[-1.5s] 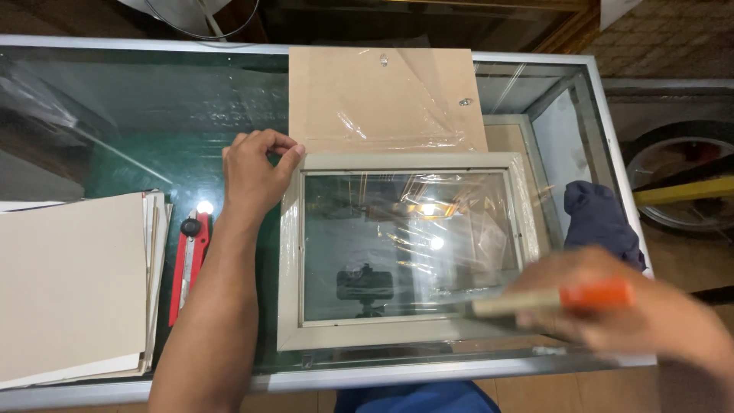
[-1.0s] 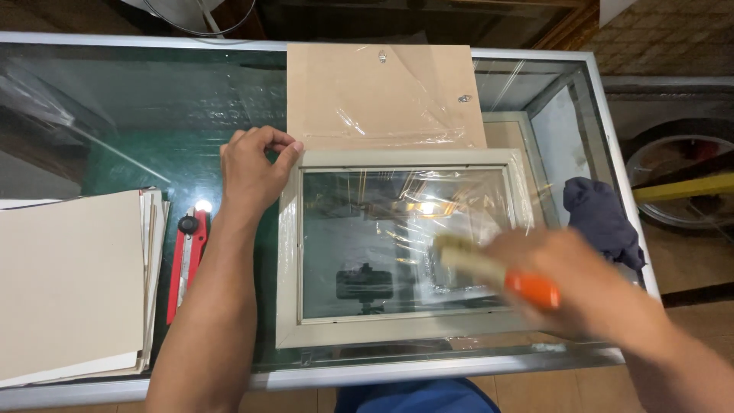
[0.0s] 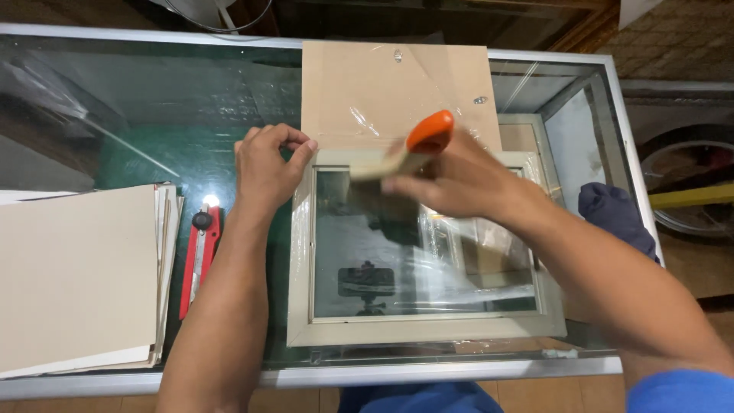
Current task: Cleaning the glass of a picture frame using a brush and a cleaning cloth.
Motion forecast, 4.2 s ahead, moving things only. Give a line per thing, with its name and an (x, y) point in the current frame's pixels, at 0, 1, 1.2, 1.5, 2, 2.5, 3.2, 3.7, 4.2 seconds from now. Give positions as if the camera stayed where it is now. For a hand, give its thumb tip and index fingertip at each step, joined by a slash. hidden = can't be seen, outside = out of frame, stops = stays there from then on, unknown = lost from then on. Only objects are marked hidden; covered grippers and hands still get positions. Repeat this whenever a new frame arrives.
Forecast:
paintbrush with orange-tipped wooden handle: (396, 170) (384, 185) (529, 173) (569, 184) (584, 328) (416, 328) (393, 258) (387, 290) (383, 311)
right hand: (390, 188)/(390, 182) (415, 197)/(387, 171) (529, 187)/(521, 172) (561, 198)/(555, 181) (569, 334)/(548, 332) (418, 319)/(404, 301) (387, 262)/(363, 241) (392, 301)/(365, 279) (393, 330)/(365, 303)

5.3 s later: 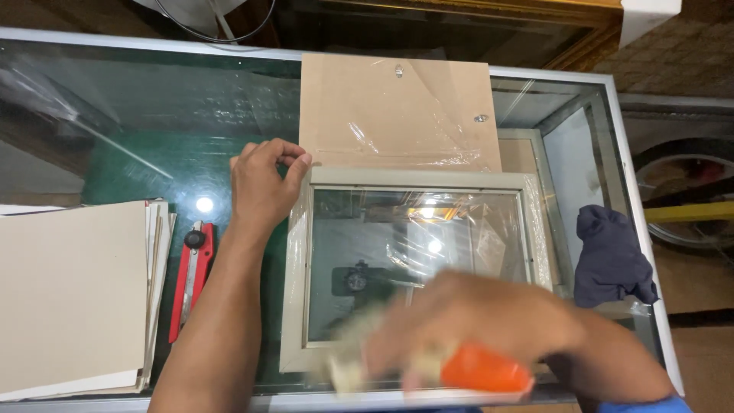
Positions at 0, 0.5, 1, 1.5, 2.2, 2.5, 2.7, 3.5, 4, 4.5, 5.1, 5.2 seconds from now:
paintbrush with orange-tipped wooden handle: (401, 363) (389, 398) (384, 393) (365, 376) (381, 300) (386, 328) (399, 345) (393, 305) (395, 296) (396, 296) (391, 331) (398, 378)
right hand: (415, 383)/(380, 361) (406, 409)/(385, 396) (413, 412)/(372, 399) (411, 403)/(365, 392) (391, 321)/(364, 301) (420, 350)/(365, 330) (421, 366)/(408, 357) (425, 327)/(374, 311) (414, 323)/(381, 303) (416, 330)/(374, 299) (418, 352)/(377, 334) (422, 387)/(392, 373)

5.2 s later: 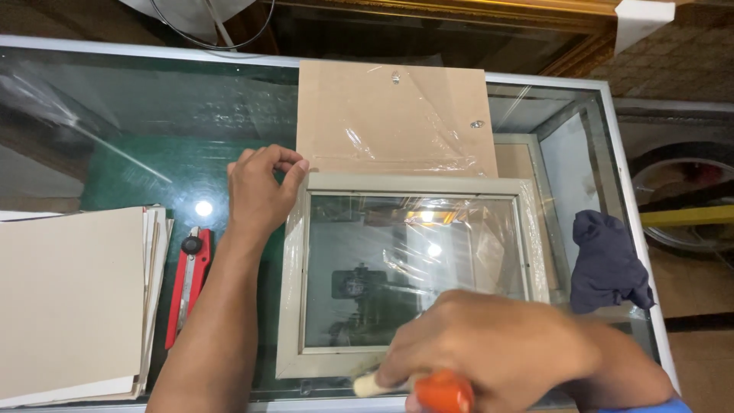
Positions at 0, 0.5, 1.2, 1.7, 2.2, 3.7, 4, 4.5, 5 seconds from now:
paintbrush with orange-tipped wooden handle: (396, 382) (395, 380) (394, 248) (400, 290) (395, 310) (390, 373) (382, 231) (371, 274) (481, 213)
right hand: (420, 391)/(389, 377) (419, 389)/(395, 374) (396, 272)/(373, 248) (411, 312)/(383, 289) (420, 329)/(407, 326) (428, 393)/(386, 387) (378, 266)/(359, 245) (378, 296)/(369, 270) (479, 228)/(471, 205)

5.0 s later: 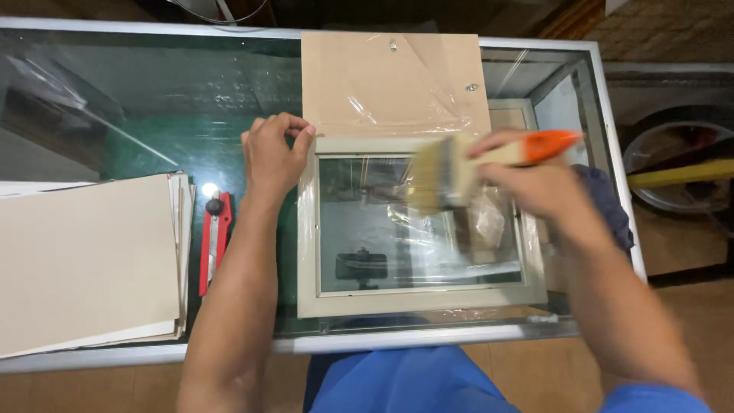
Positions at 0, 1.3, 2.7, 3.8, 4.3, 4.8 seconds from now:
paintbrush with orange-tipped wooden handle: (482, 163) (399, 269) (403, 255) (561, 203) (553, 206) (469, 160)
right hand: (479, 177)/(472, 156) (390, 275)/(371, 247) (395, 263)/(378, 222) (523, 201)/(526, 171) (529, 212)/(520, 184) (458, 172)/(452, 134)

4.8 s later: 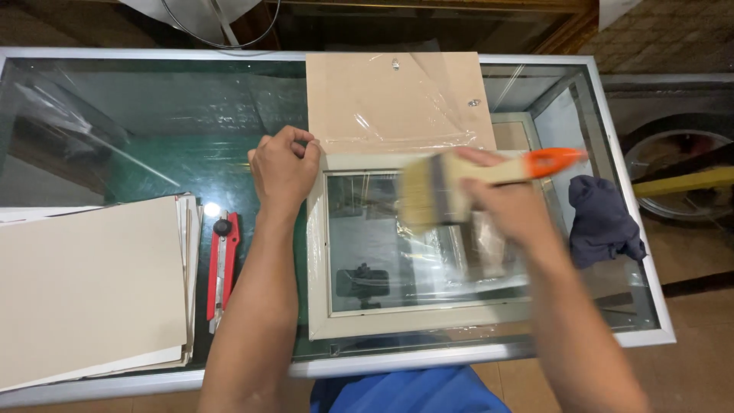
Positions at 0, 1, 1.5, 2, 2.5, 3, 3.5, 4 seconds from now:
paintbrush with orange-tipped wooden handle: (476, 179) (502, 288) (455, 296) (420, 304) (375, 274) (420, 213) (427, 182) (372, 176)
left hand: (313, 149)/(310, 146) (315, 146)/(311, 148) (316, 146)/(313, 147) (319, 148)/(314, 146) (317, 147)/(313, 145) (411, 213)/(422, 175) (446, 191)/(445, 162) (389, 185)/(388, 164)
right hand: (465, 190)/(458, 154) (527, 281)/(489, 284) (478, 300)/(443, 296) (439, 287)/(412, 291) (385, 273)/(353, 275) (423, 222)/(421, 204) (529, 140)/(502, 137) (546, 131)/(512, 141)

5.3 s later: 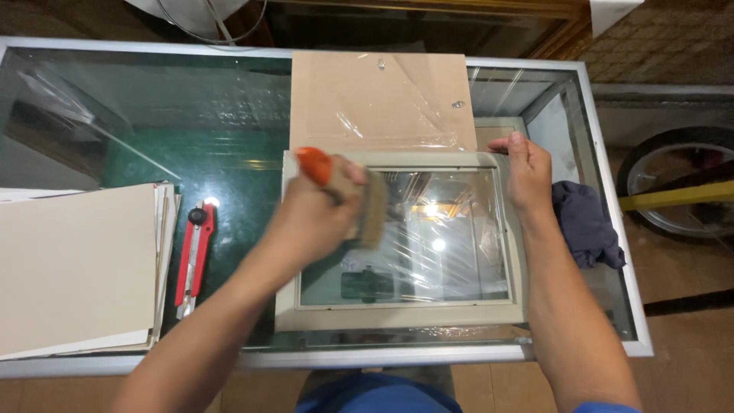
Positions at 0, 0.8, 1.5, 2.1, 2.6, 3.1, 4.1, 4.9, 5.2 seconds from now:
paintbrush with orange-tipped wooden handle: (346, 195) (450, 223) (451, 241) (278, 246) (368, 212) (418, 198) (498, 126) (541, 131) (541, 131)
left hand: (356, 198)/(367, 185) (459, 233)/(466, 217) (461, 259)/(462, 236) (283, 276)/(296, 248) (363, 234)/(375, 212) (427, 220)/(425, 206) (502, 138)/(499, 127) (295, 154)/(286, 155) (294, 153)/(285, 156)
right hand: (516, 133)/(490, 144) (531, 130)/(491, 143) (525, 129)/(490, 142) (512, 131)/(490, 140) (510, 132)/(489, 142) (514, 129)/(490, 140) (490, 173)/(522, 110) (587, 129)/(592, 112) (567, 215)/(606, 192)

